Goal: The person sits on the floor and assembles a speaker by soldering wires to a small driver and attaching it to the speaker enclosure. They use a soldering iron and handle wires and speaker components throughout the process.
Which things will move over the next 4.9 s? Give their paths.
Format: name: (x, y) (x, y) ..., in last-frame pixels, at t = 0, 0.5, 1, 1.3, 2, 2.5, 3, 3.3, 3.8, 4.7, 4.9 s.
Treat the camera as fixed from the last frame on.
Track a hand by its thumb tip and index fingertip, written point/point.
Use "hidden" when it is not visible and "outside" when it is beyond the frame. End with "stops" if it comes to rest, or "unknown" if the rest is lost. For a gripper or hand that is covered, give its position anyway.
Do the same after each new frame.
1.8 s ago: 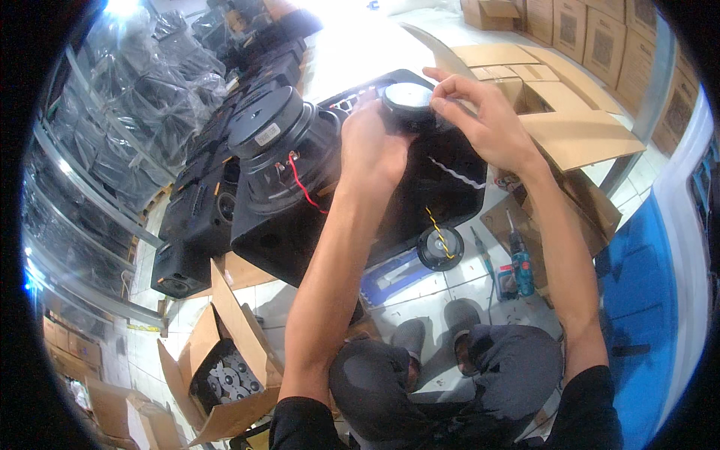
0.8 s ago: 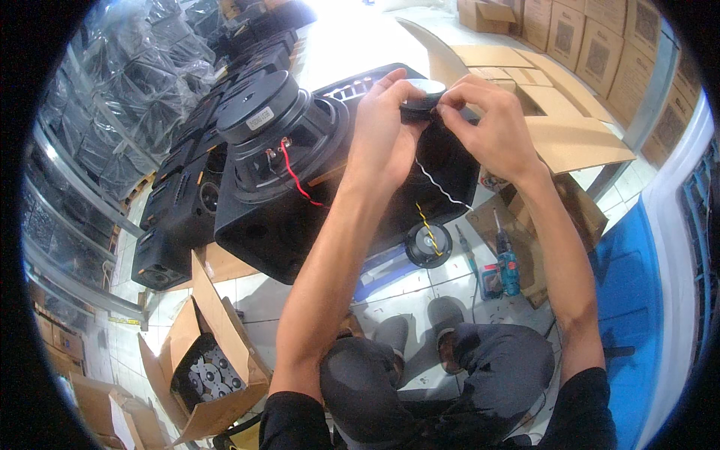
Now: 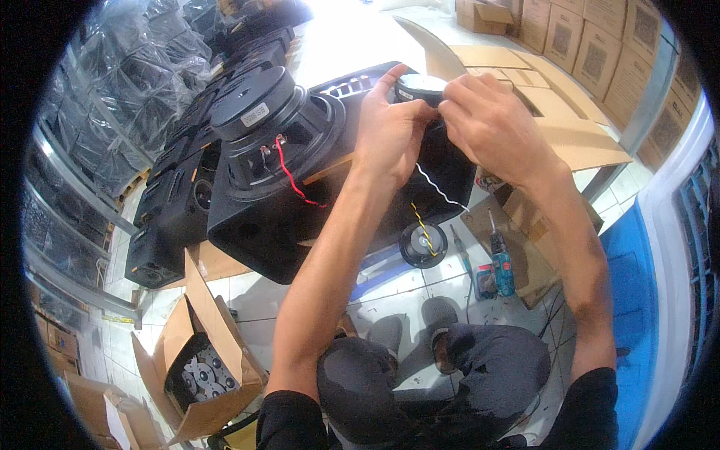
small speaker driver with silver magnet: (422, 91) (425, 90) (430, 96) (430, 97) (429, 95) (433, 95) (430, 96) (429, 95) (433, 99) stops
left hand: (432, 109)/(407, 67) (439, 106)/(423, 67) (447, 121)/(423, 69) (448, 125)/(426, 73) (444, 121)/(421, 72) (443, 123)/(420, 72) (440, 122)/(422, 73) (440, 118)/(421, 71) (426, 93)/(414, 70) (403, 45)/(415, 67) (412, 65)/(411, 76)
right hand: (453, 122)/(457, 118) (449, 116)/(449, 106) (452, 112)/(459, 125) (456, 113)/(462, 123) (459, 123)/(460, 117) (455, 125)/(462, 138) (465, 123)/(454, 112) (462, 121)/(454, 116) (456, 131)/(454, 118) (437, 118)/(422, 81) (434, 117)/(425, 84)

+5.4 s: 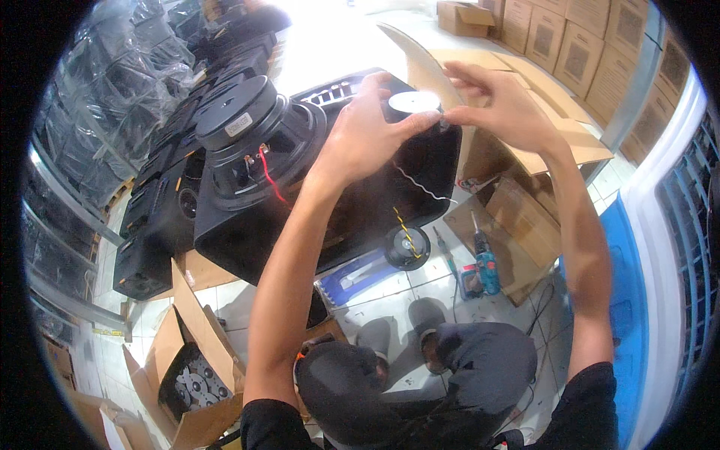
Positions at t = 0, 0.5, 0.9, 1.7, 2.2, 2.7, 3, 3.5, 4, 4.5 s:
small speaker driver with silver magnet: (414, 110) (413, 113) (415, 114) (413, 115) (413, 115) (420, 112) (418, 109) (424, 114) (429, 114) (431, 115)
white and black twisted wire: (423, 188) (422, 188) (449, 143) (460, 156) (443, 149) (465, 129) (447, 116) stops
left hand: (427, 117)/(390, 83) (440, 140)/(396, 86) (437, 141)/(400, 88) (443, 167)/(444, 158) (425, 154)/(420, 144) (445, 131)/(419, 85) (446, 130)/(407, 88) (445, 134)/(419, 89) (445, 132)/(422, 94) (448, 131)/(424, 96)
right hand: (448, 122)/(446, 77) (453, 209)/(451, 200) (467, 137)/(463, 132) (506, 169)/(498, 175) (459, 161)/(457, 145) (465, 132)/(460, 128) (457, 117)/(452, 113) (452, 118)/(447, 112) (452, 118)/(444, 113) (447, 110)/(440, 107)

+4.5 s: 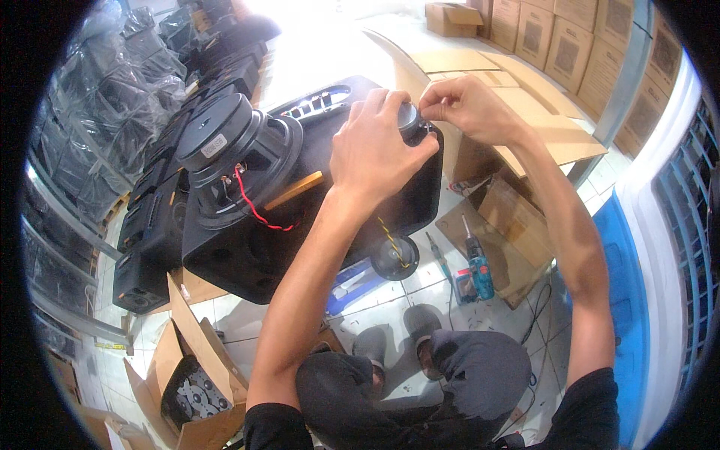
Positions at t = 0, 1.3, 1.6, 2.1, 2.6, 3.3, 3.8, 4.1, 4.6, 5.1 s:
small speaker driver with silver magnet: (411, 121) (411, 122) (413, 121) (416, 120) (416, 118) (410, 123) (413, 128) (390, 119) (395, 119) (403, 120)
white and black twisted wire: (428, 127) (429, 134) (420, 190) (420, 190) (420, 190) (427, 176) (426, 194) (426, 172) (424, 126) hidden
left hand: (428, 138)/(402, 102) (431, 146)/(398, 100) (433, 158)/(400, 98) (431, 155)/(404, 100) (431, 146)/(400, 97) (423, 153)/(409, 97) (421, 155)/(420, 108) (438, 184)/(442, 163) (424, 142)/(416, 136) (424, 140)/(421, 122)
right hand: (427, 115)/(420, 112) (434, 126)/(432, 127) (439, 120)/(445, 122) (429, 119)/(450, 124) (458, 156)/(457, 147) (451, 211)/(448, 174) (442, 216)/(440, 181) (459, 179)/(458, 170) (434, 116)/(424, 112) (434, 112)/(429, 110)

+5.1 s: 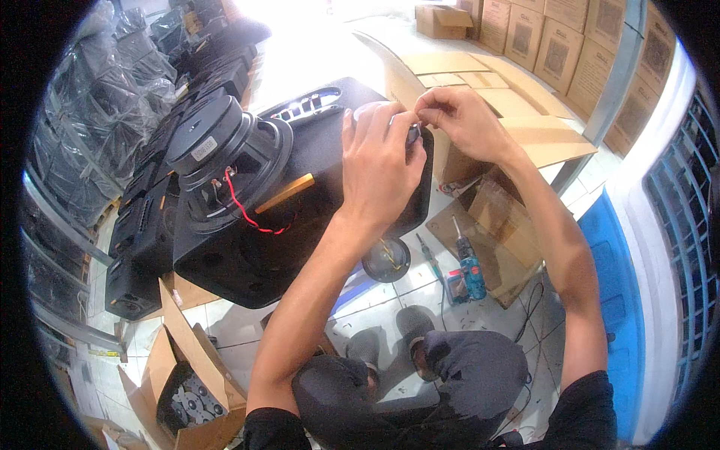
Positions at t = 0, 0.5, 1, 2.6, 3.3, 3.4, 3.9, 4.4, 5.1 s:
white and black twisted wire: hidden hidden hidden (422, 131) (417, 134) (417, 133) (419, 135) (418, 134) (406, 152)
left hand: (414, 142)/(412, 123) (415, 140)/(410, 122) (414, 145)/(411, 123) (419, 145)/(409, 139) (417, 148)/(411, 139) (415, 148)/(409, 138) (417, 146)/(409, 139) (415, 148)/(409, 138) (415, 149)/(408, 131)
right hand: (424, 113)/(420, 112) (429, 122)/(422, 118) (432, 134)/(430, 125) (423, 119)/(431, 136) (427, 133)/(427, 130) (427, 134)/(427, 130) (432, 123)/(441, 137) (427, 132)/(423, 127) (429, 104)/(436, 122)

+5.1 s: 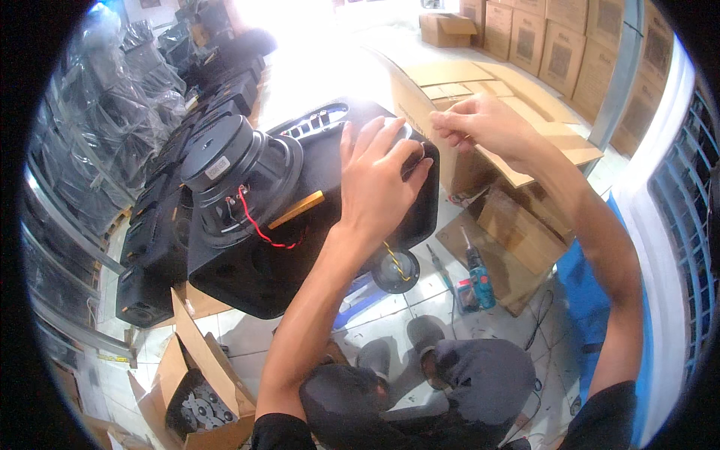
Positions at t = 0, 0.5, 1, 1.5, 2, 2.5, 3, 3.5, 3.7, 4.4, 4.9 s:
small speaker driver with silver magnet: (403, 137) (387, 144) stops
left hand: (421, 163)/(414, 146) (324, 151)/(314, 129) (354, 161)/(332, 131) (373, 180)/(329, 132) (391, 190)/(336, 134) (390, 193)/(345, 136) (392, 192)/(352, 136) (393, 193)/(356, 138) (393, 192)/(355, 139) (401, 186)/(353, 143) (400, 188)/(353, 145)
right hand: (434, 119)/(441, 136) (433, 141)/(436, 130) (428, 133)/(423, 133) (411, 186)/(420, 141) (405, 187)/(418, 148) (401, 195)/(419, 151) (428, 179)/(429, 164) (424, 162)/(431, 164) (423, 161)/(431, 164) (438, 156)/(431, 157) (434, 159)/(430, 154)

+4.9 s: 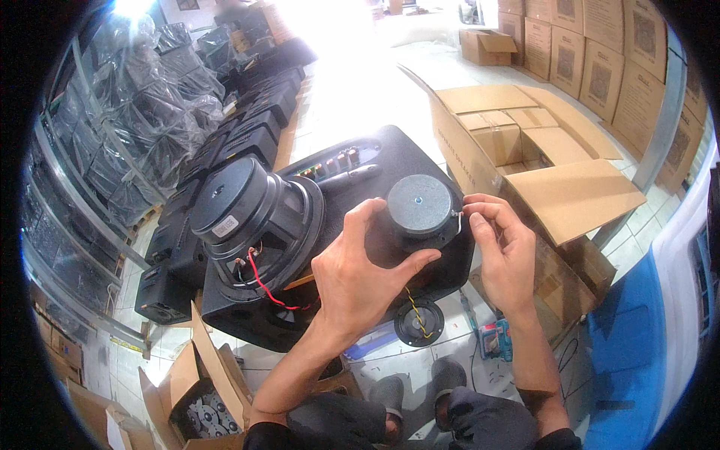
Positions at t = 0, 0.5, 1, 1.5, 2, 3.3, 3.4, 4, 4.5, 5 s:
left hand: (430, 252)/(380, 200) (433, 252)/(382, 205) (431, 252)/(382, 202) (390, 232)/(365, 198) (371, 229)/(355, 193) (376, 217)/(348, 195) (373, 212)/(342, 191) (374, 212)/(349, 187) (372, 213)/(351, 191) (366, 204)/(345, 194)
right hand: (472, 218)/(468, 210) (417, 243)/(433, 162) (428, 243)/(434, 167) (425, 246)/(433, 167) (425, 247)/(432, 168) (423, 240)/(429, 168) (422, 242)/(429, 171) (419, 244)/(424, 170) (454, 236)/(476, 161) (539, 289)/(539, 272)

